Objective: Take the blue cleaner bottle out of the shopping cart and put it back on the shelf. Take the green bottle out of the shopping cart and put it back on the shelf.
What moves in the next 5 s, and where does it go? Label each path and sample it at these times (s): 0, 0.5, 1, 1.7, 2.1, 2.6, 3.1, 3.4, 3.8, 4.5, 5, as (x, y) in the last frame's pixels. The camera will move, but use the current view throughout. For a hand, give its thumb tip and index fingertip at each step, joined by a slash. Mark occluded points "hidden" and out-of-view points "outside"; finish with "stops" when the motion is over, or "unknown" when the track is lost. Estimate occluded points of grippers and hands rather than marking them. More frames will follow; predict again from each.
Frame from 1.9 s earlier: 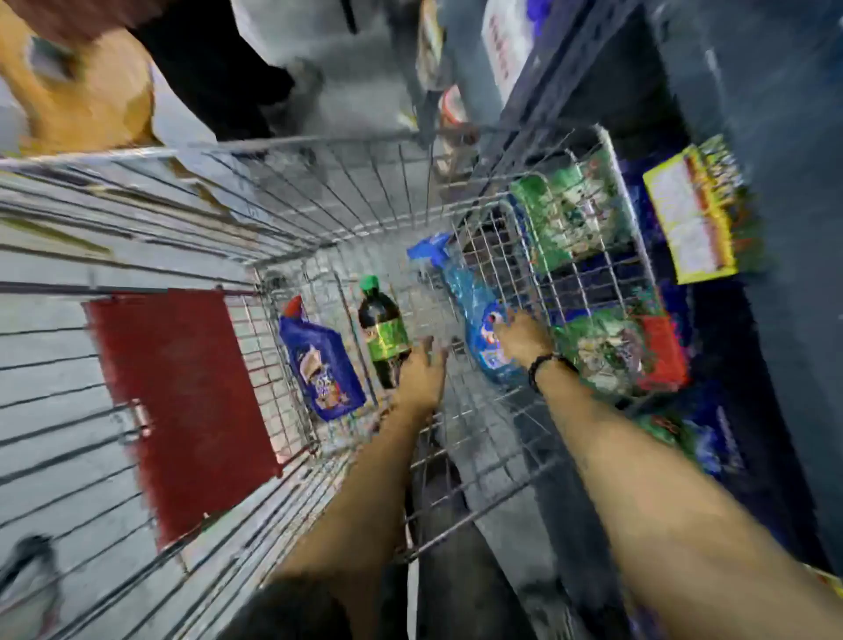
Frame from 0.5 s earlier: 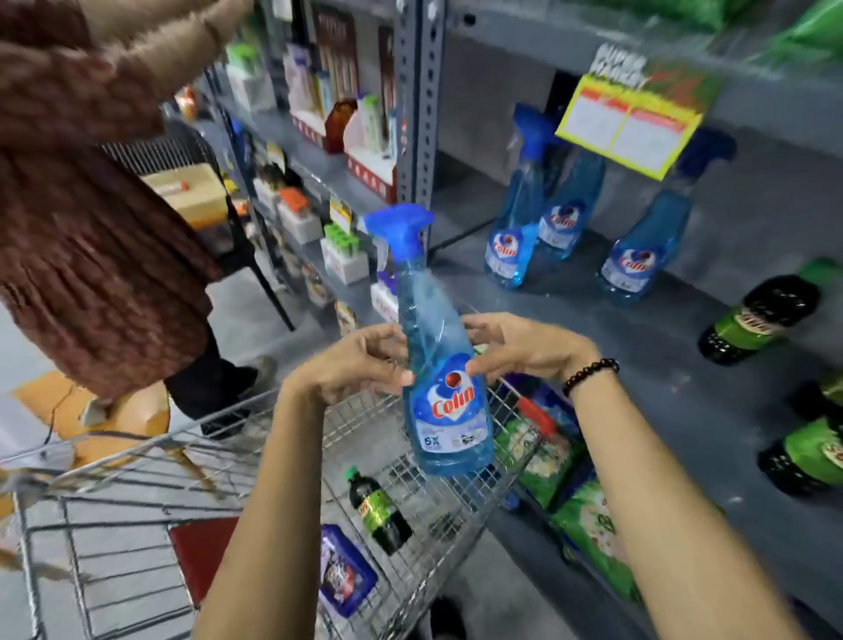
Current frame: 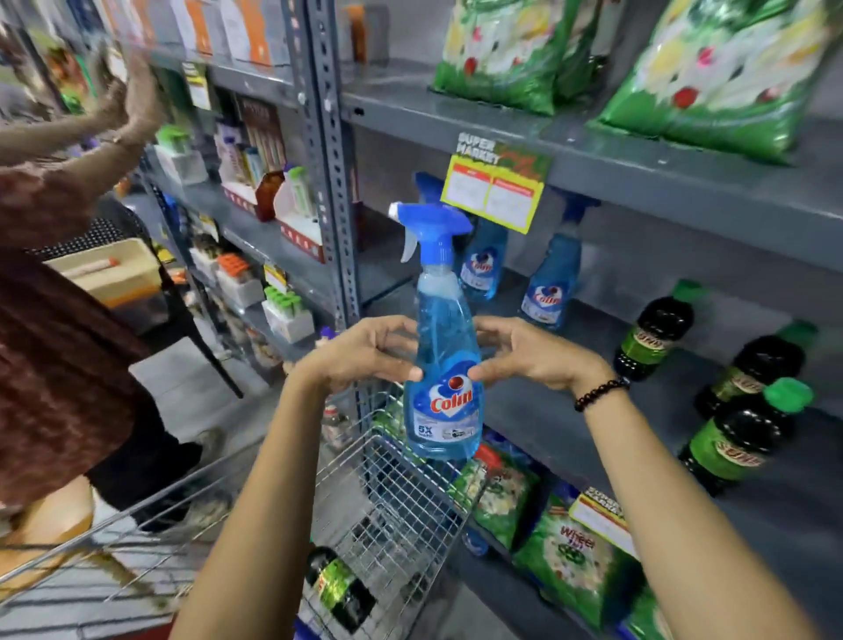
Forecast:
blue Colin spray bottle: (445, 350) (515, 298) (513, 304) hidden hidden hidden (517, 301) stops
green Sunny bottle: (337, 587) (337, 587) (337, 587) (337, 587) (338, 583) (343, 561) (352, 451) (452, 371) (593, 376) (636, 381) (638, 375)
left hand: (416, 382)/(429, 349) (493, 312)/(497, 289) (463, 339)/(456, 319) (297, 576)/(300, 580) (299, 599)/(323, 593) (322, 565)/(325, 570) (331, 454)/(336, 430) (424, 360)/(448, 320) (562, 366)/(591, 330) (602, 384)/(624, 350) (408, 446)/(400, 424)
right hand: (468, 378)/(446, 337) (519, 321)/(525, 295) (512, 343)/(536, 317) (343, 538)/(356, 525) (333, 548)/(339, 558) (335, 540)/(337, 546) (365, 432)/(358, 426) (480, 351)/(456, 326) (632, 370)/(602, 339) (649, 394)/(665, 369) (487, 431)/(505, 420)

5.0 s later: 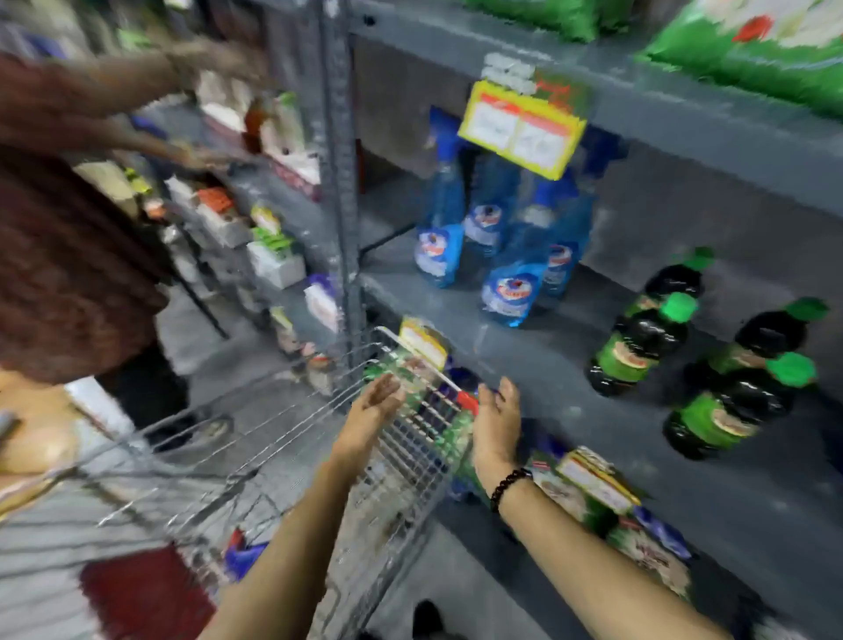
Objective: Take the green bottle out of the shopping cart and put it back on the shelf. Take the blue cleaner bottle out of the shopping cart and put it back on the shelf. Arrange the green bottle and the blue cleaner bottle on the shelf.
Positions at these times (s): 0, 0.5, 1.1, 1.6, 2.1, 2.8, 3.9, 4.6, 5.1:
blue Harpic cleaner bottle: (245, 557) (245, 557) (279, 569) (289, 532) (414, 455) outside outside outside outside
left hand: (404, 398)/(395, 377) (239, 567)/(241, 575) (273, 594)/(283, 587) (286, 556)/(280, 547) (382, 478)/(391, 448) outside outside outside/(827, 522) outside/(830, 518)
right hand: (483, 387)/(501, 378) (283, 514)/(296, 497) (283, 547)/(294, 545) (304, 522)/(303, 525) (445, 468)/(438, 435) outside outside outside outside

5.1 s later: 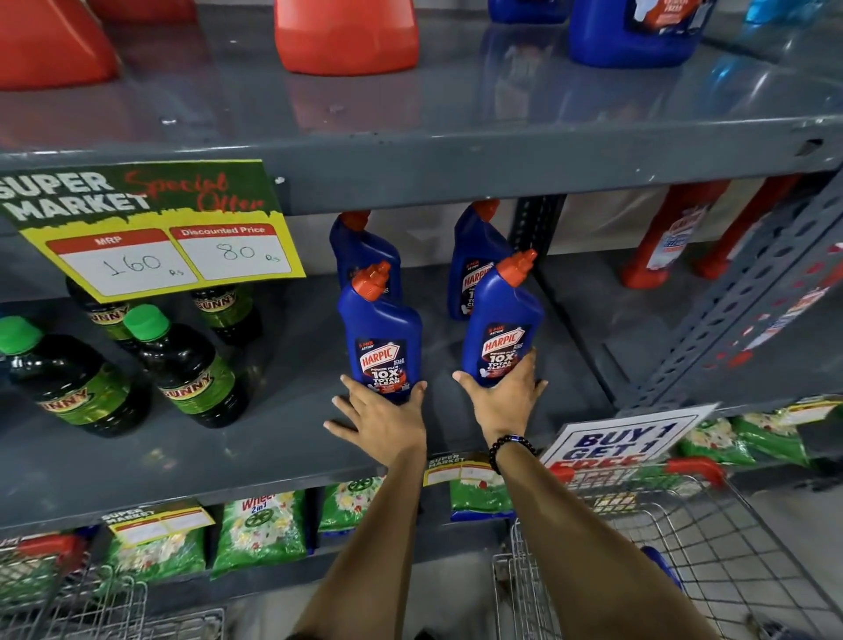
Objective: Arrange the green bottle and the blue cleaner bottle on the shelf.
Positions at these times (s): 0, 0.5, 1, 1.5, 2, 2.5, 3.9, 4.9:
left hand: (423, 380)/(340, 381) (422, 380)/(345, 381) (420, 383)/(342, 381) (343, 434)/(286, 415) (122, 464)/(68, 456) (131, 426)/(83, 410) (123, 431)/(77, 411) outside
right hand: (453, 370)/(531, 346) (457, 374)/(515, 354) (458, 375)/(526, 348) (441, 411)/(515, 396) (210, 449)/(279, 396) (180, 427)/(234, 393) (185, 425)/(241, 394) outside

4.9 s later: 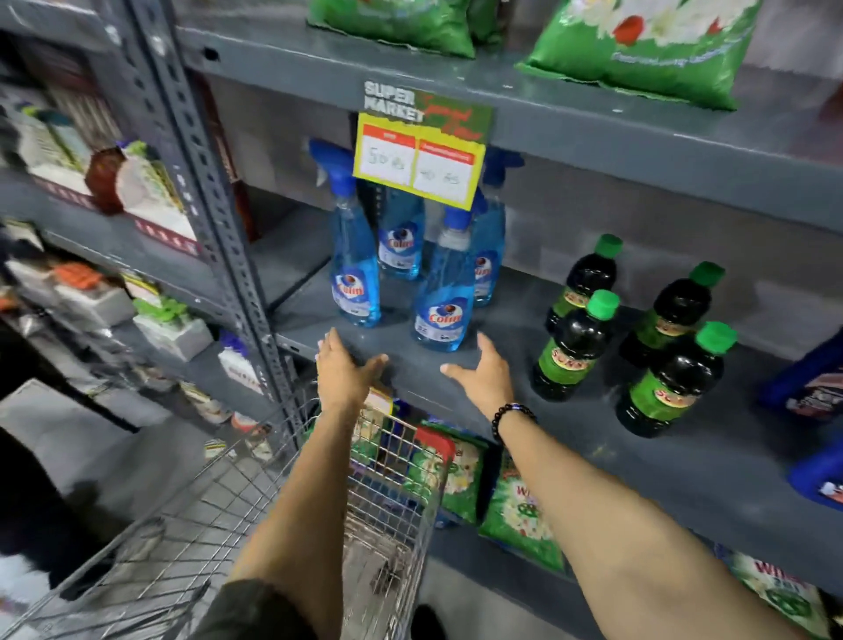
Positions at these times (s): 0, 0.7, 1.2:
left hand: (387, 357)/(345, 340) (381, 321)/(340, 296) (381, 322)/(340, 295)
right hand: (441, 365)/(479, 333) (432, 351)/(442, 336) (429, 355)/(441, 339)

